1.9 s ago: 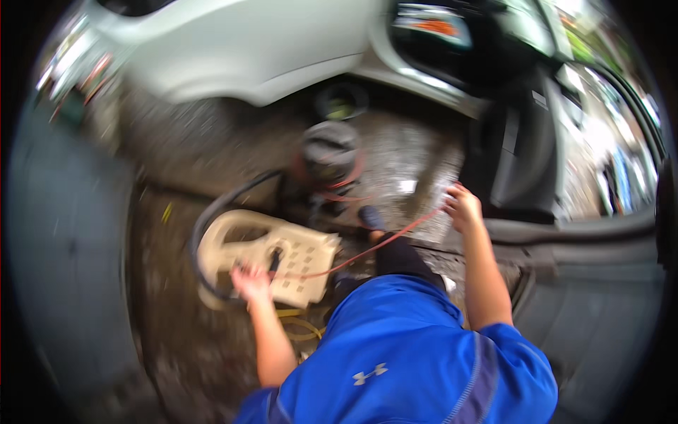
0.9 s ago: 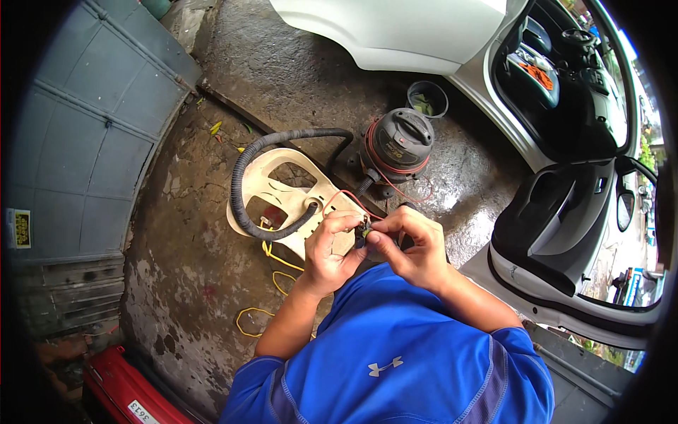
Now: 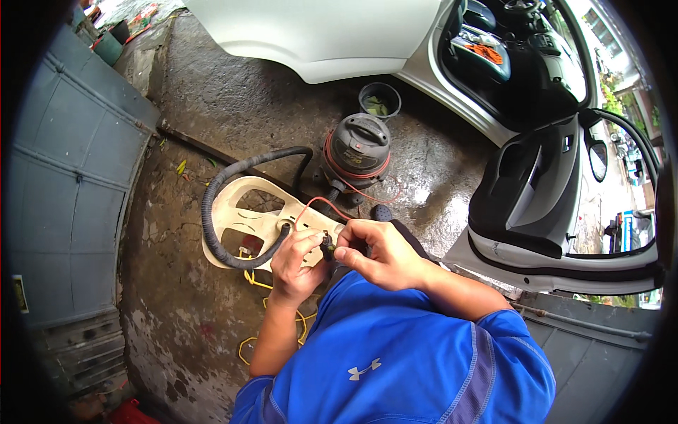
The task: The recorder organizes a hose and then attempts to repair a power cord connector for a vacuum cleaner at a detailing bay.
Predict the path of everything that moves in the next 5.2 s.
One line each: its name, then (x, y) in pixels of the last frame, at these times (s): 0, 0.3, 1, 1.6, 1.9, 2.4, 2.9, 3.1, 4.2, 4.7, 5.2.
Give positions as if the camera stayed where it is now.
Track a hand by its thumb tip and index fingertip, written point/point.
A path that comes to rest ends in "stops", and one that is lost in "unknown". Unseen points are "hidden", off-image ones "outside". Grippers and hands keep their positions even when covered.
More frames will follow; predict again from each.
red power cord with black plug: (326, 243) (336, 230) (265, 236) (323, 240) (333, 238) (291, 220) (318, 218) (307, 227) (291, 248) (233, 269) (254, 277)
small yellow-green leaf scrap: (348, 230) (356, 226) (482, 167) hidden hidden hidden hidden hidden hidden hidden hidden
left hand: (332, 250)/(321, 236) (334, 243)/(332, 235) (274, 236)/(270, 214) (333, 242)/(329, 211) (326, 248)/(327, 220) (286, 228)/(283, 201) (310, 235)/(311, 202) (317, 235)/(308, 205) (296, 259)/(276, 224) (243, 264)/(224, 253) (265, 287)/(241, 254)
right hand: (339, 253)/(346, 251) (359, 218)/(362, 215) (481, 143)/(487, 161) (343, 246)/(334, 231) (347, 229)/(351, 222) (385, 206)/(388, 196) (334, 237)/(324, 217) (337, 235)/(338, 240) (302, 250)/(302, 245) (321, 221)/(326, 215) (310, 220)/(299, 220)

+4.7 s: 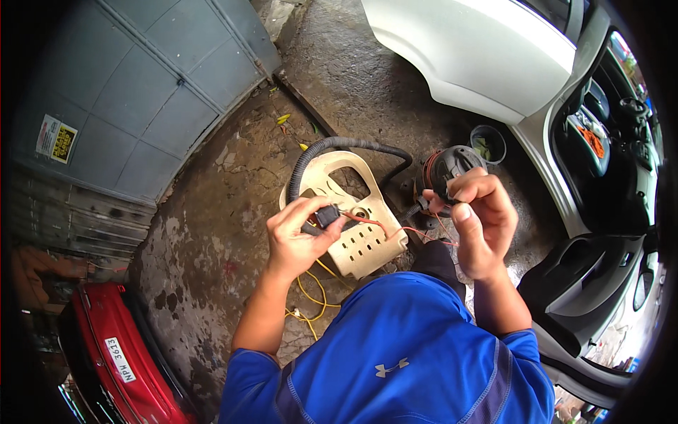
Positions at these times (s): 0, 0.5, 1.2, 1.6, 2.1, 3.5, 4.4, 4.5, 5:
red power cord with black plug: (331, 216) (353, 231) (381, 245) (381, 245) (379, 250) (373, 254) (358, 249) (319, 225) (351, 239)
left hand: (341, 218)/(332, 199) (358, 244)/(352, 206) (393, 255)/(380, 222) (390, 257)/(389, 228) (378, 257)/(373, 226) (369, 261)/(374, 231) (352, 249)/(362, 230) (313, 232)/(329, 217) (333, 238)/(356, 218)
right hand: (447, 209)/(452, 206) (418, 210)/(409, 206) (398, 254)/(398, 253) (402, 259)/(400, 254) (391, 258)/(391, 247) (388, 275)/(403, 252) (377, 268)/(383, 265) (390, 256)/(396, 257) (372, 257)/(367, 244)

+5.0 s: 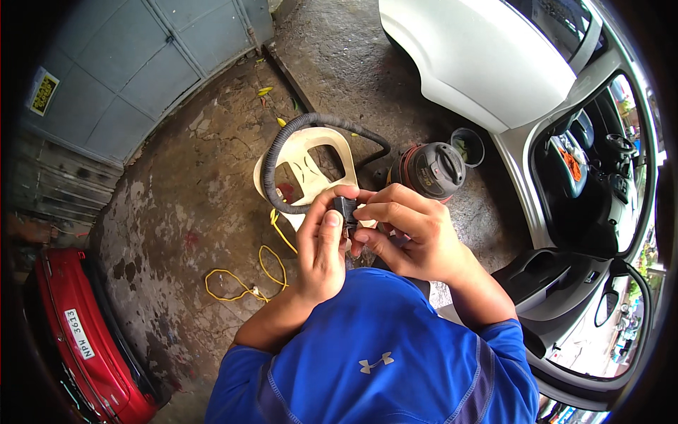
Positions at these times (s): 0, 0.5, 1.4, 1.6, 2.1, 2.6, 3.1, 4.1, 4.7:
red power cord with black plug: (346, 212) (352, 218) (353, 211) (360, 218) (369, 219) (352, 217) (349, 221) (297, 188) (280, 189)
left hand: (327, 209)/(352, 191) (346, 218)/(367, 203) (338, 213)/(357, 195) (349, 217)/(362, 201) (355, 214)/(366, 206) (334, 208)/(346, 191) (342, 218)/(357, 199) (271, 178)/(302, 154) (251, 165)/(276, 150)
right hand: (366, 234)/(364, 218) (367, 246)/(372, 232) (371, 233)/(365, 217) (373, 234)/(373, 228) (373, 230)/(379, 226) (359, 236)/(364, 215) (365, 249)/(361, 230) (346, 233)/(351, 220) (351, 258)/(346, 245)

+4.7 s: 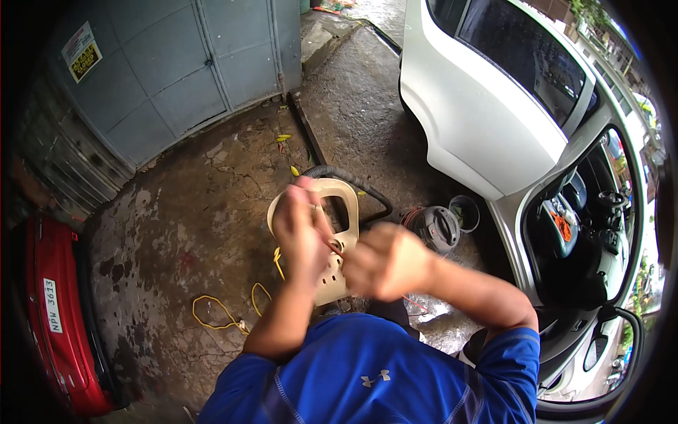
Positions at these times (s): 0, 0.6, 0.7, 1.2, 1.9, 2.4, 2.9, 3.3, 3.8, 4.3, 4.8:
red power cord with black plug: (316, 210) (311, 204) (314, 204) (343, 226) (342, 239) (317, 228) (321, 293) (338, 334) (350, 336) (345, 340) (363, 344)
left hand: (292, 189)/(312, 183) (288, 197)/(315, 182) (291, 198)/(318, 182) (311, 193)/(322, 180) (321, 268)/(317, 248) (239, 199)/(240, 199) (282, 282)/(276, 288) (262, 270)/(259, 274) (311, 300)/(308, 296) (322, 333)/(322, 329) (349, 342)/(348, 340)
right hand: (361, 277)/(359, 264) (404, 245)/(413, 258) (421, 245)/(428, 263) (356, 244)/(349, 251) (384, 96)/(357, 90) (472, 134)/(461, 139) (382, 357)/(387, 357) (412, 361)/(414, 362) outside (352, 386)/(349, 386) (374, 380)/(363, 383)

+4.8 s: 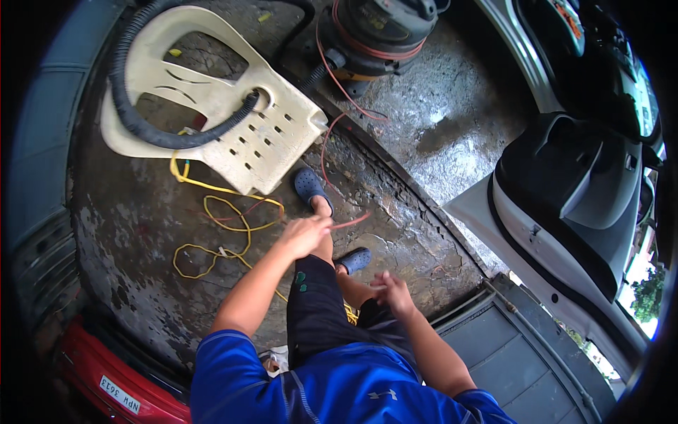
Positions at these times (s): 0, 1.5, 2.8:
red power cord with black plug: (350, 223) outside (296, 38)
left hand: (328, 231)/(327, 227) outside (241, 164)/(245, 167)
right hand: (388, 270)/(376, 275) (424, 2)/(418, 12) (408, 290)/(407, 292)

